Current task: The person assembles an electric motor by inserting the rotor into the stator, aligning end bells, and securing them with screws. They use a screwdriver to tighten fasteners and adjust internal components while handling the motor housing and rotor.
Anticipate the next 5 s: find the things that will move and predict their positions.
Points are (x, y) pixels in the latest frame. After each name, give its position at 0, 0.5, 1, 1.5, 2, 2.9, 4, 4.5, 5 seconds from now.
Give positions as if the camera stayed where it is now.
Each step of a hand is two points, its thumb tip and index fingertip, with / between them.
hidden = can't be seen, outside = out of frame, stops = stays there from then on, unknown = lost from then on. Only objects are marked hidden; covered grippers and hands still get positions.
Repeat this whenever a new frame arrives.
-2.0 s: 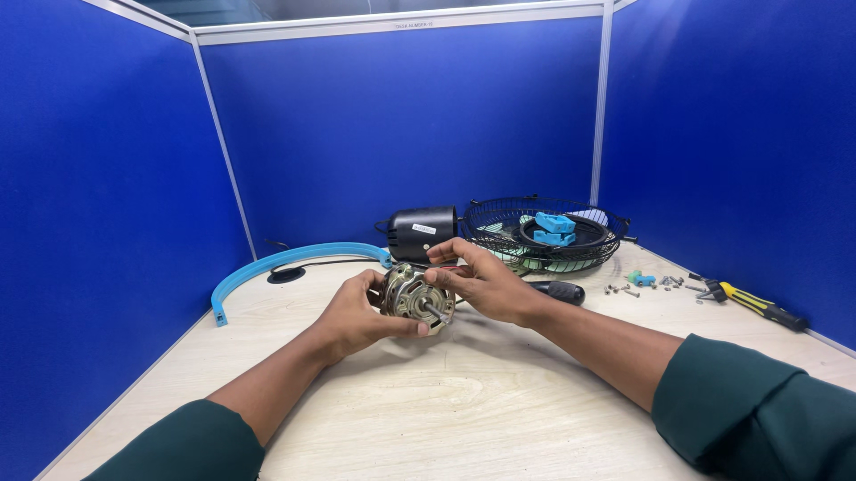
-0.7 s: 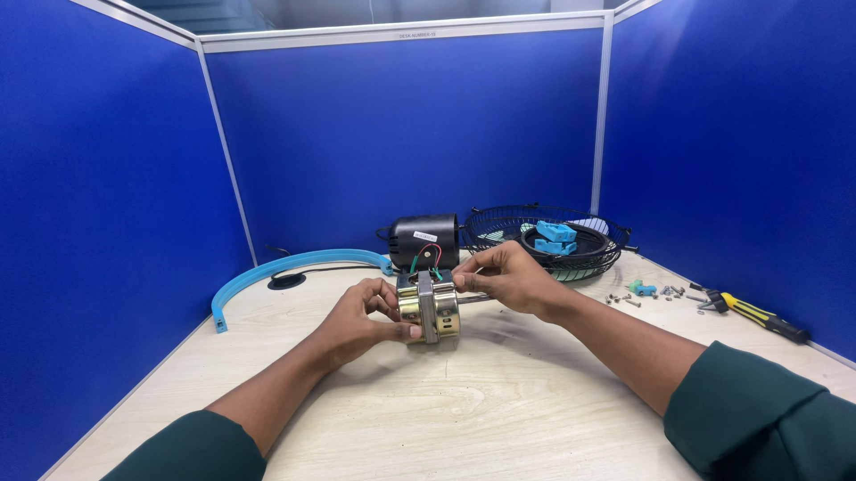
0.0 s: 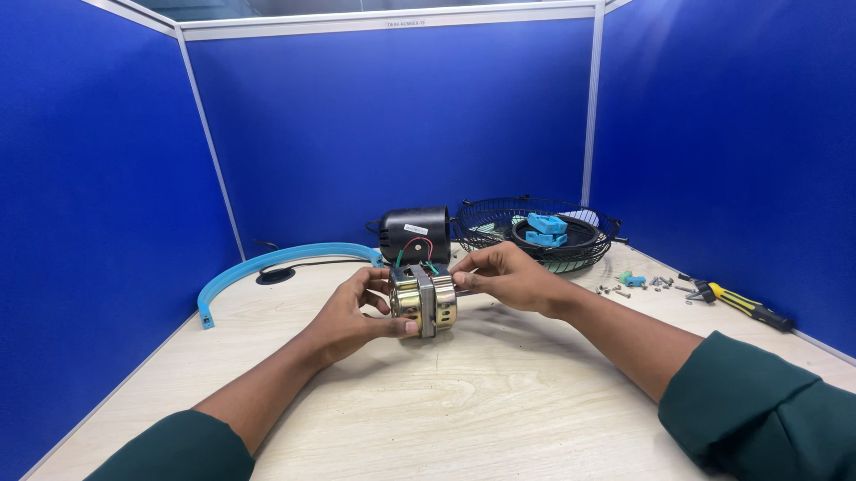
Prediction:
brass-coloured electric motor with shaft and wires: (424, 301) (423, 301) (436, 288) stops
left hand: (416, 331)/(396, 279) (414, 323)/(393, 269) (452, 250)/(444, 248) (558, 307)/(555, 303) (562, 330)/(559, 324) (563, 336)/(562, 333) (561, 313)/(557, 297) (556, 299)/(549, 295) (509, 293)/(499, 292)
right hand: (455, 279)/(445, 282) (544, 258)/(538, 255) (615, 252)/(613, 249) (667, 279)/(654, 268) (674, 281)/(660, 273) (671, 277)/(656, 270) (579, 281)/(577, 279) (554, 289)/(550, 289) (543, 286)/(533, 282)

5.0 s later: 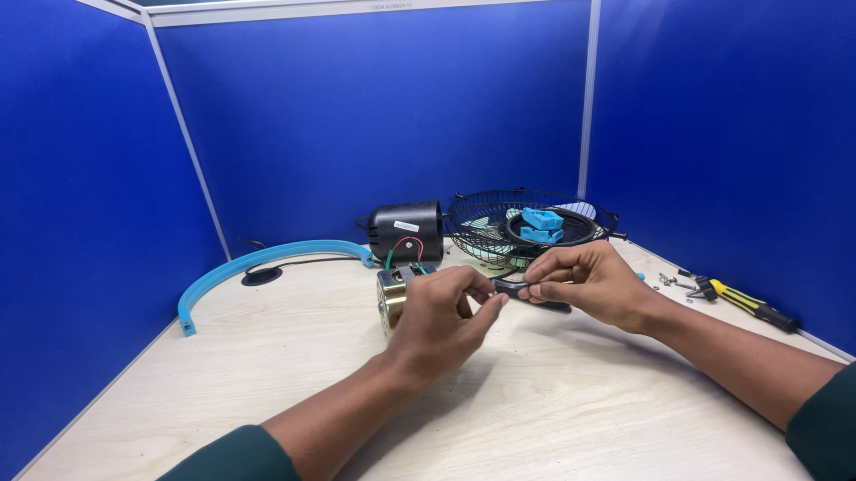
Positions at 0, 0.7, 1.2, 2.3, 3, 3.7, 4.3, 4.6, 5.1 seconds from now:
brass-coloured electric motor with shaft and wires: (396, 299) (396, 299) (420, 315) (417, 324) (414, 324) (413, 314) (408, 311) stops
small metal motor screw: (516, 287) (437, 282) (439, 292) (427, 296) hidden hidden hidden hidden hidden
left hand: (502, 299)/(491, 299) (395, 297)/(390, 296) (400, 304)/(397, 299) (409, 306)/(402, 300) (409, 311)/(404, 301) (397, 307)/(395, 291) (405, 302)/(394, 295) (411, 300)/(393, 295) (415, 295)/(396, 293)
right hand: (536, 290)/(527, 285) (454, 280)/(450, 273) (456, 292)/(455, 281) (435, 301)/(437, 293) (436, 303)/(430, 295) (518, 305)/(516, 284) (548, 290)/(537, 279) (557, 284)/(542, 284) (551, 293)/(545, 290)

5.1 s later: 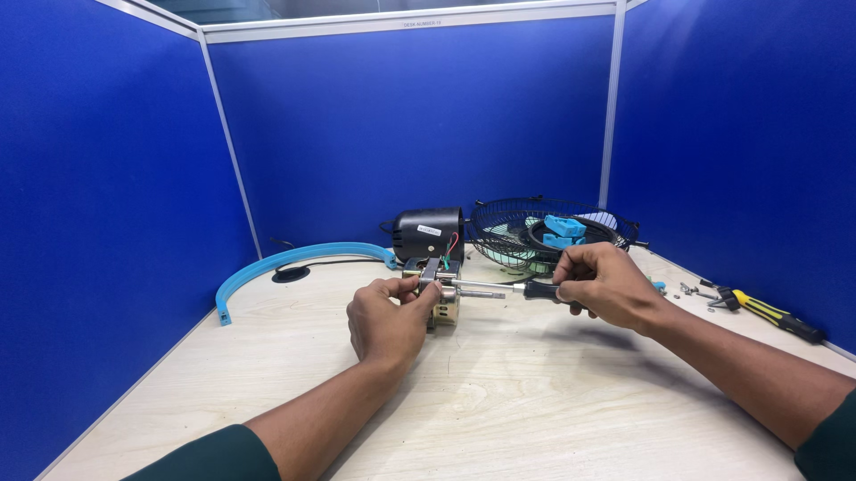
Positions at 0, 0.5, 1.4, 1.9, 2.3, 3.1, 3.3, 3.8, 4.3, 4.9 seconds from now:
right hand: (567, 293)/(561, 290) (566, 291)/(561, 289) (559, 291)/(557, 286) (560, 302)/(551, 293) (556, 294)/(550, 286) (563, 280)/(550, 293) (567, 300)/(559, 292) (560, 272)/(558, 277) (565, 258)/(564, 282) (568, 277)/(562, 287)

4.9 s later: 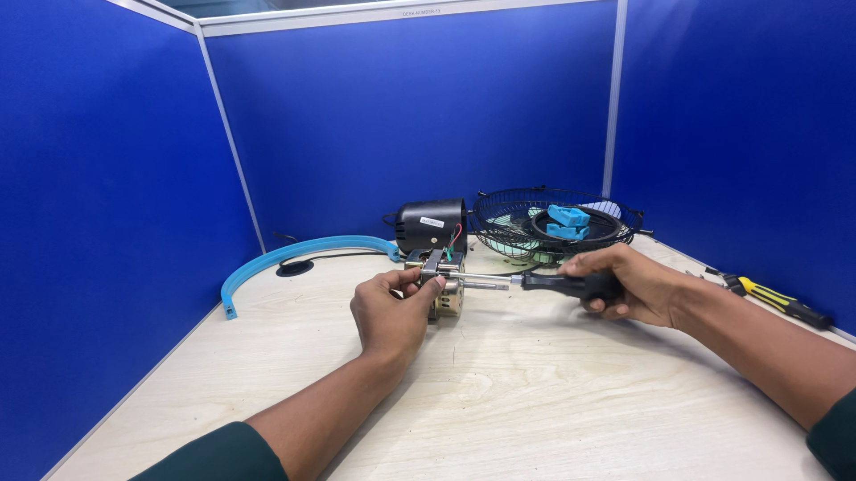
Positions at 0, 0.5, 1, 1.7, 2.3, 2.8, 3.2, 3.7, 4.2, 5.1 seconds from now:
right hand: (571, 269)/(564, 279) (566, 272)/(555, 271) (563, 254)/(572, 269) (565, 262)/(558, 285) (574, 272)/(561, 274) (576, 270)/(566, 267) (573, 271)/(561, 280) (576, 269)/(562, 270) (574, 271)/(561, 274) (563, 284)/(565, 291)

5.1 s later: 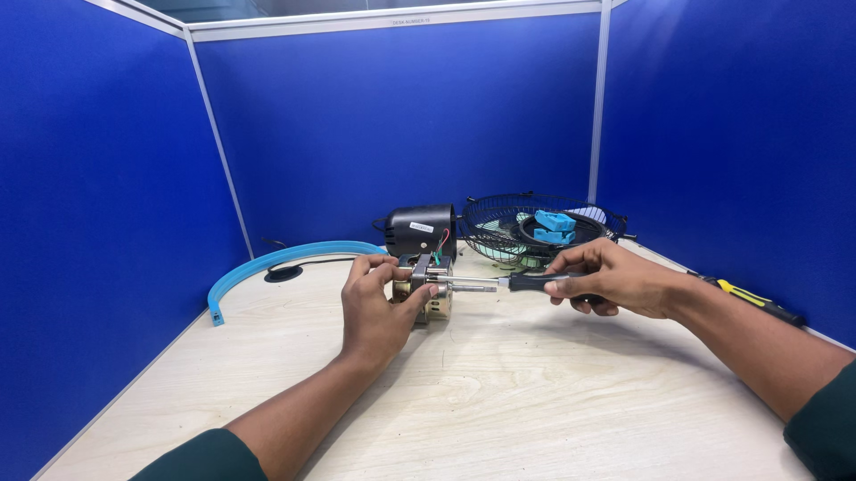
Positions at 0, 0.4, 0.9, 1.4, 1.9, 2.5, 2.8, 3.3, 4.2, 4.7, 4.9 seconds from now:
brass-coloured electric motor with shaft and wires: (424, 289) (425, 289) (424, 291) (426, 292) (427, 289) (424, 290) (426, 289) (414, 303) (415, 310) stops
black-handled screwdriver: (539, 282) (540, 291) (544, 288) (548, 273) (539, 285) (535, 287) (566, 287) stops
left hand: (436, 288)/(413, 284) (437, 288)/(415, 286) (437, 289)/(415, 282) (438, 288)/(414, 281) (438, 289)/(420, 262) (438, 295)/(417, 269) (437, 302)/(406, 281) (439, 298)/(392, 259) (441, 338)/(415, 280) (444, 334)/(414, 281) (436, 321)/(416, 281)
right hand: (550, 287)/(552, 294) (544, 284)/(550, 306) (545, 281)/(559, 299) (554, 270)/(549, 286) (547, 293)/(544, 276) (518, 300)/(516, 281) (483, 289)/(481, 288) (476, 300)/(474, 298) (482, 313)/(478, 311) (539, 260)/(538, 262) (581, 239)/(579, 240)

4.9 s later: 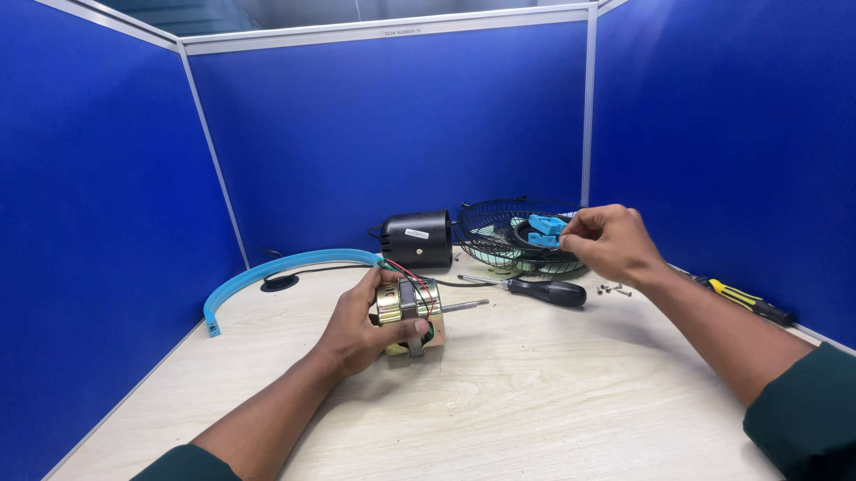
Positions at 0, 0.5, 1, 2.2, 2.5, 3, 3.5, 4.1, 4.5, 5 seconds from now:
left hand: (426, 328)/(406, 287) (409, 296)/(401, 283) (383, 263)/(365, 257) (532, 292)/(530, 286) (560, 295)/(551, 292) (583, 305)/(575, 302) (586, 288)/(576, 287) (564, 252)/(559, 251) (552, 194)/(542, 204) (423, 185)/(422, 202)
right hand: (569, 241)/(567, 242) (654, 243)/(647, 234) (656, 272)/(663, 262) (661, 271)/(659, 262) (660, 283)/(663, 268) (662, 282)/(661, 271) (583, 280)/(582, 270) (573, 252)/(564, 246) (561, 252)/(553, 249) (520, 242)/(516, 237)

